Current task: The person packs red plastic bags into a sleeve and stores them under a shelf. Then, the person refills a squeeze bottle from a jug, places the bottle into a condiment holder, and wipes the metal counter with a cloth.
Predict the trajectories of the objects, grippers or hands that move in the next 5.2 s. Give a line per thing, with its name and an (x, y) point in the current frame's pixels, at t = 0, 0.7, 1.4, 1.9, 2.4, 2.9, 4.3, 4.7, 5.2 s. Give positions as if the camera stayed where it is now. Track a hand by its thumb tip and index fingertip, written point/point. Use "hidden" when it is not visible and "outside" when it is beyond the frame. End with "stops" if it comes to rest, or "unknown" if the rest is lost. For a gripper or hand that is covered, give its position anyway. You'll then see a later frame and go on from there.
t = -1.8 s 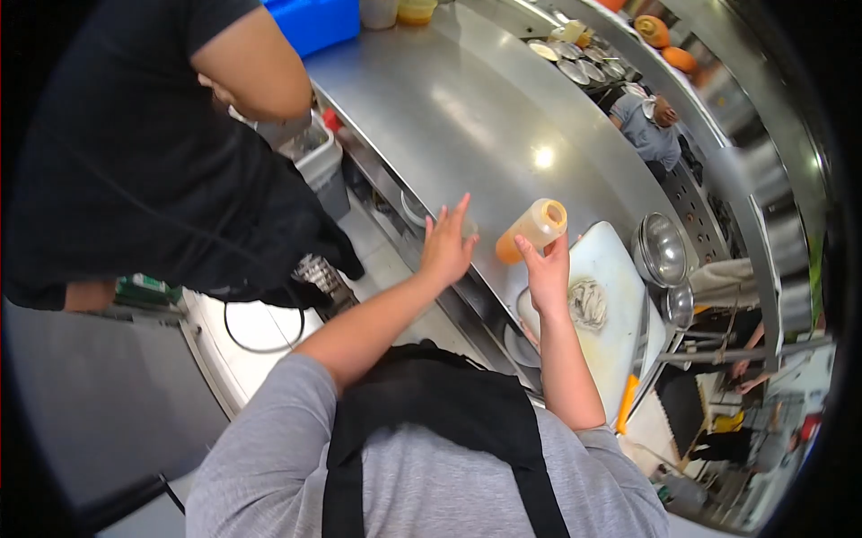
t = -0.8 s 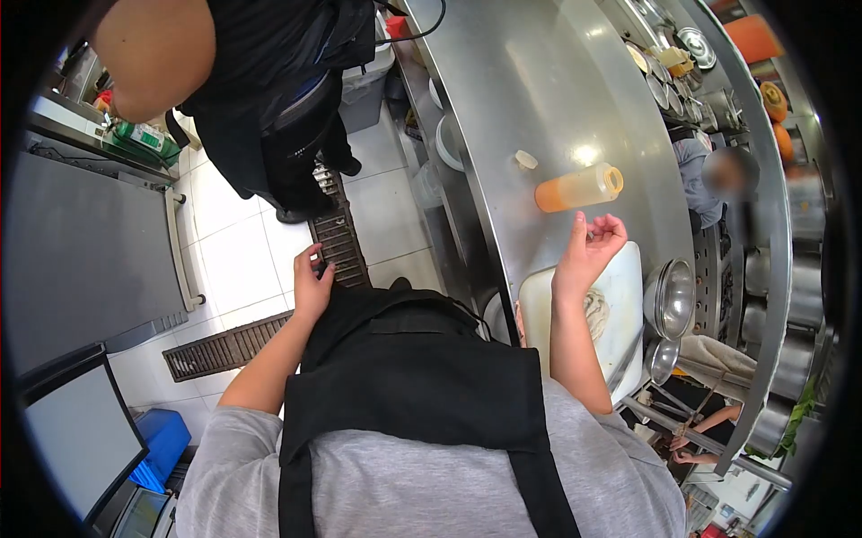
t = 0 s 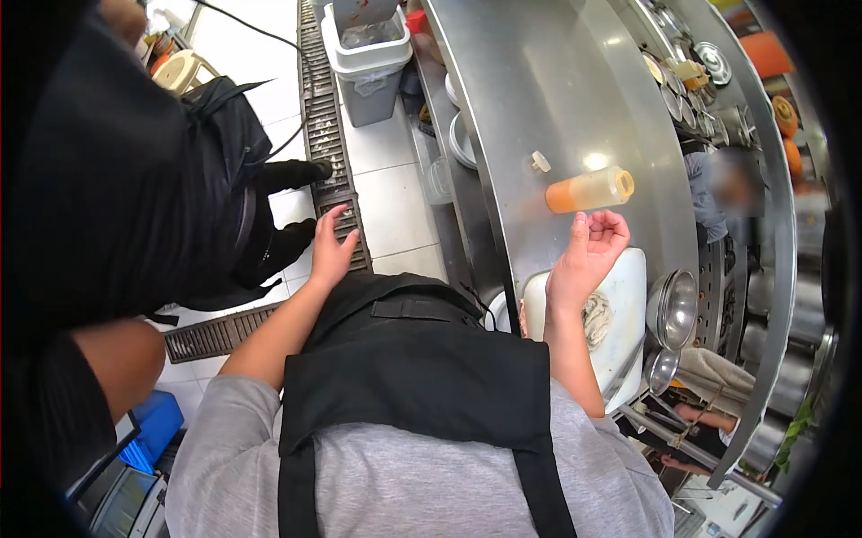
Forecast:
gray trash bin with white swing lid: (368, 61) (368, 61) (366, 40) (351, 27) (334, 33) (328, 34) (324, 36) (330, 29) (328, 29)
plastic jug half full of amber liquid: hidden hidden hidden hidden hidden hidden (410, 55) (406, 56) (351, 106)
left hand: (356, 232)/(343, 207) (310, 159)/(301, 146) (294, 84)/(294, 82) (316, 29)/(308, 24) (307, 15)/(304, 16) (301, 18)/(298, 21) (293, 19)/(291, 24) (301, 15)/(299, 16) (297, 15)/(295, 16)
right hand: (577, 216)/(603, 210) (418, 98)/(428, 89) (376, 55)/(376, 70) (335, 51)/(347, 56) (323, 41)/(339, 43) (377, 59)/(375, 63) (432, 54)/(431, 52) (423, 59)/(423, 59) (372, 96)/(366, 99)

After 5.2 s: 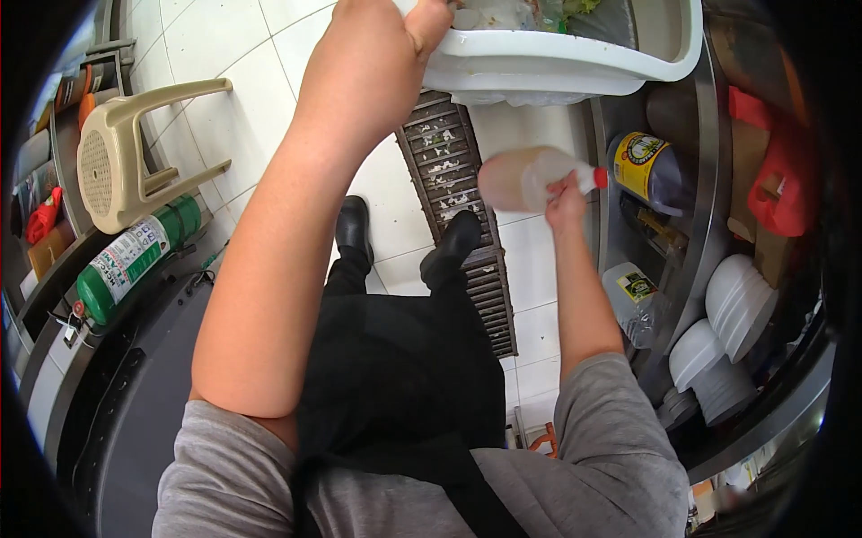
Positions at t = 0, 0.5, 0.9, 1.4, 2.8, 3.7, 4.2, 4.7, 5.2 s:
gray trash bin with white swing lid: (545, 40) (419, 17) (364, 7) (403, 34) (395, 42) (402, 18) (376, 7) (395, 0) (409, 4)
plastic jug half full of amber liquid: (532, 180) (541, 220) (578, 210) stops
white plastic jug with a little orange sauce: hidden hidden hidden hidden (625, 78) (552, 158) stops
dark jug with yellow label: (649, 171) (649, 171) (649, 171) (649, 171) (649, 171) (649, 171) (652, 142) (643, 69) (659, 54)
left hand: outside (265, 22)/(269, 20) (165, 87)/(153, 69) (232, 10)/(250, 16) (248, 19)/(245, 16) (195, 42)/(198, 38) (152, 77)/(165, 69) (176, 45)/(176, 33) (198, 38)/(195, 16)
right hand: (575, 170)/(567, 181) (551, 235)/(542, 245) (586, 247)/(590, 247) (655, 90)/(655, 88) (693, 98)/(680, 95) (663, 176)/(686, 190) (661, 160)/(665, 171) (677, 62)/(701, 77) (705, 130)/(718, 135)

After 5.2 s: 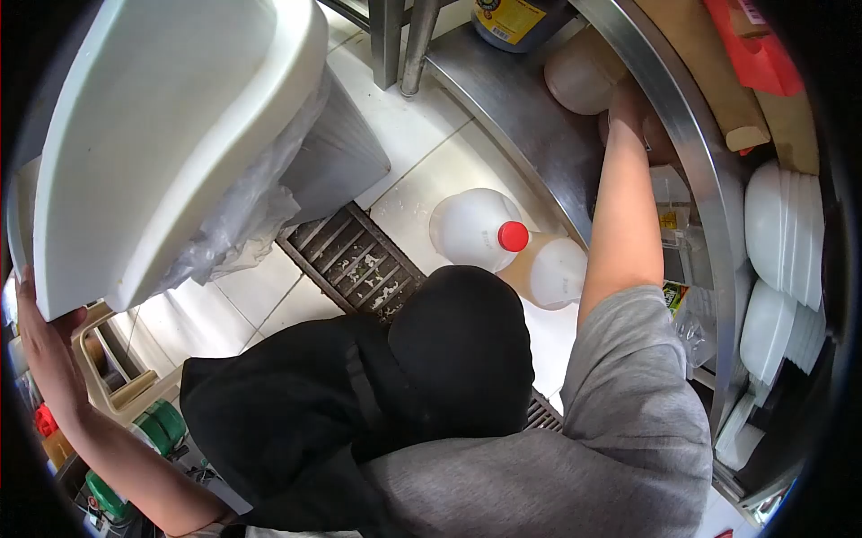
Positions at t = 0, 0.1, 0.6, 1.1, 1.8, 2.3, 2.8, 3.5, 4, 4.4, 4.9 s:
gray trash bin with white swing lid: (202, 155) (207, 146) (195, 148) (209, 153) (200, 144) (198, 154) (189, 150) (200, 162) (203, 162) (202, 124) (255, 68)
plastic jug half full of amber liquid: (547, 270) (547, 270) (547, 270) (547, 270) (547, 270) (547, 270) (538, 256) (564, 138) (580, 80) (591, 75) (591, 75)
white plastic jug with a little orange sauce: (475, 229) (475, 229) (475, 229) (475, 229) (475, 229) (475, 229) (475, 229) (475, 229) (475, 229) (435, 163) (458, 228)
translucent jug of brownish liquid: (587, 71) (588, 72) (564, 82) (484, 46) (487, 31) stops
red jug cap: (513, 237) (513, 237) (513, 237) (513, 237) (513, 237) (513, 237) (513, 237) (513, 237) (513, 237) (502, 239) (490, 242)
left hand: (36, 297)/(36, 269) (38, 293)/(37, 264) (30, 296)/(34, 274) (33, 289)/(38, 265) (25, 278)/(36, 260) (28, 284)/(40, 263) (33, 281)/(37, 263) (32, 286)/(39, 262) (28, 281)/(36, 260) (28, 248)/(31, 229) unknown
right hand: (622, 62)/(637, 55) (632, 60)/(641, 52) (620, 73)/(639, 68) outside (561, 299)/(578, 295) (568, 312)/(583, 309) (570, 226)/(566, 247) (670, 129)/(667, 130) (679, 66)/(664, 48) (441, 126)/(436, 113) (497, 245)/(485, 222)

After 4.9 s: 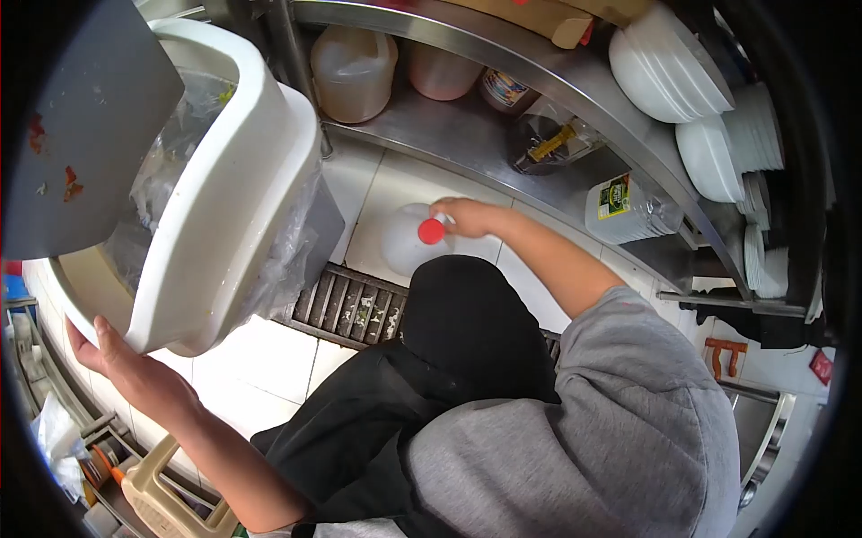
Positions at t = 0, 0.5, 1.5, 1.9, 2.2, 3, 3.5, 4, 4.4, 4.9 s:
gray trash bin with white swing lid: (215, 195) (137, 165) hidden hidden hidden hidden hidden hidden hidden hidden
white plastic jug with a little orange sauce: (416, 238) (447, 221) hidden hidden hidden hidden hidden hidden hidden hidden
red jug cap: (431, 231) (418, 200) hidden hidden hidden hidden hidden hidden hidden hidden
right hand: (447, 233)/(429, 221) (439, 220)/(439, 206) unknown

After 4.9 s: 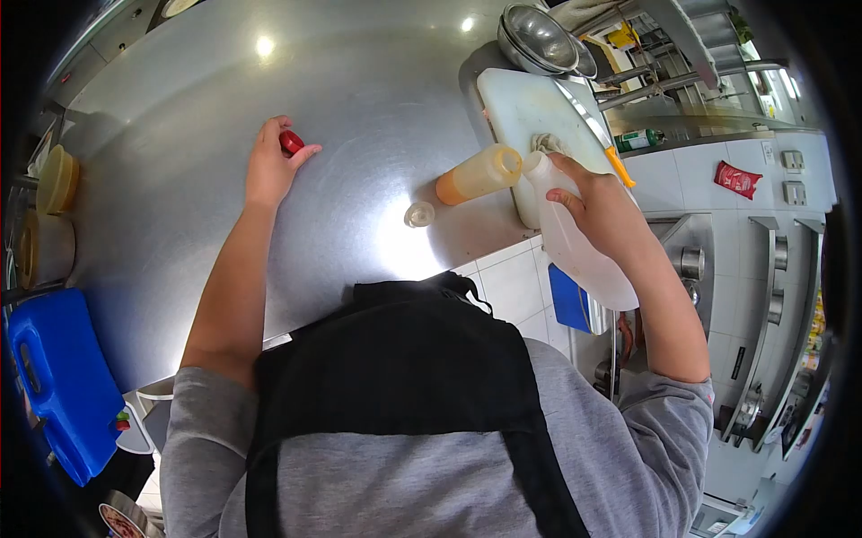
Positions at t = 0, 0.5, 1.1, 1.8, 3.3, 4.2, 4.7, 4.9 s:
white plastic jug with a little orange sauce: (582, 235) (595, 231) (601, 224) (611, 222) (624, 222) (622, 222) (615, 223) (610, 224)

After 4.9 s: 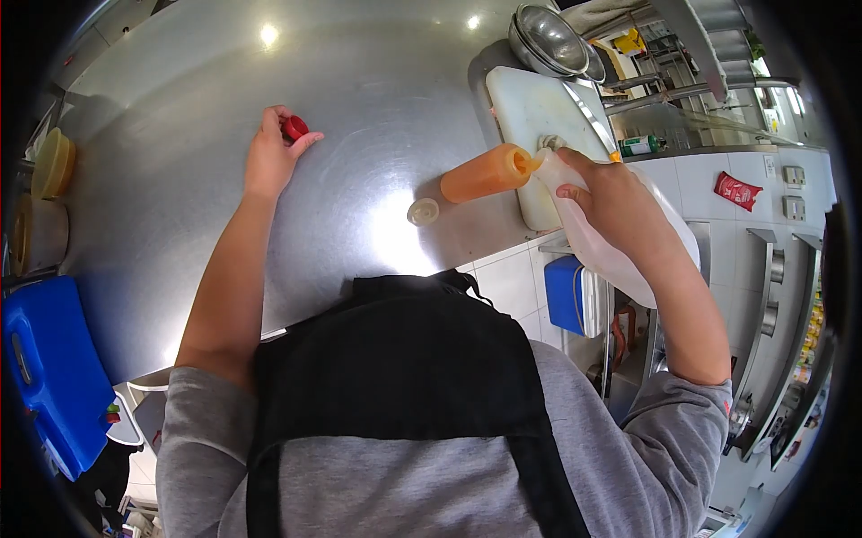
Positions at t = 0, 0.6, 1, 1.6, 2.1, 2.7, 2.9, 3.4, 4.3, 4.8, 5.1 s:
white plastic jug with a little orange sauce: (620, 231) (585, 271) (557, 331) (525, 382) (527, 403) (491, 367) (457, 349) (341, 353) (254, 275) (259, 281) (259, 281)
red jug cap: (294, 128) (460, 130) (561, 275) (536, 331) (531, 355) (476, 370) (459, 317) (373, 311) hidden hidden hidden
left hand: (319, 134)/(287, 114) (470, 155)/(470, 118) (560, 298)/(577, 263) (520, 348)/(536, 333) (507, 335)/(519, 306) (474, 386)/(479, 356) (368, 356)/(368, 325) (198, 353)/(206, 332) (138, 347)/(117, 330) (195, 354)/(202, 336) (191, 356)/(192, 334)
right hand: (562, 191)/(567, 155) (587, 226)/(599, 190) (557, 302)/(577, 269) (516, 360)/(546, 340) (526, 388)/(551, 364) (475, 381)/(486, 369) (458, 337)/(458, 340) (366, 320)/(359, 323) (230, 290)/(226, 278) (340, 393)/(340, 389) (405, 416)/(405, 411)

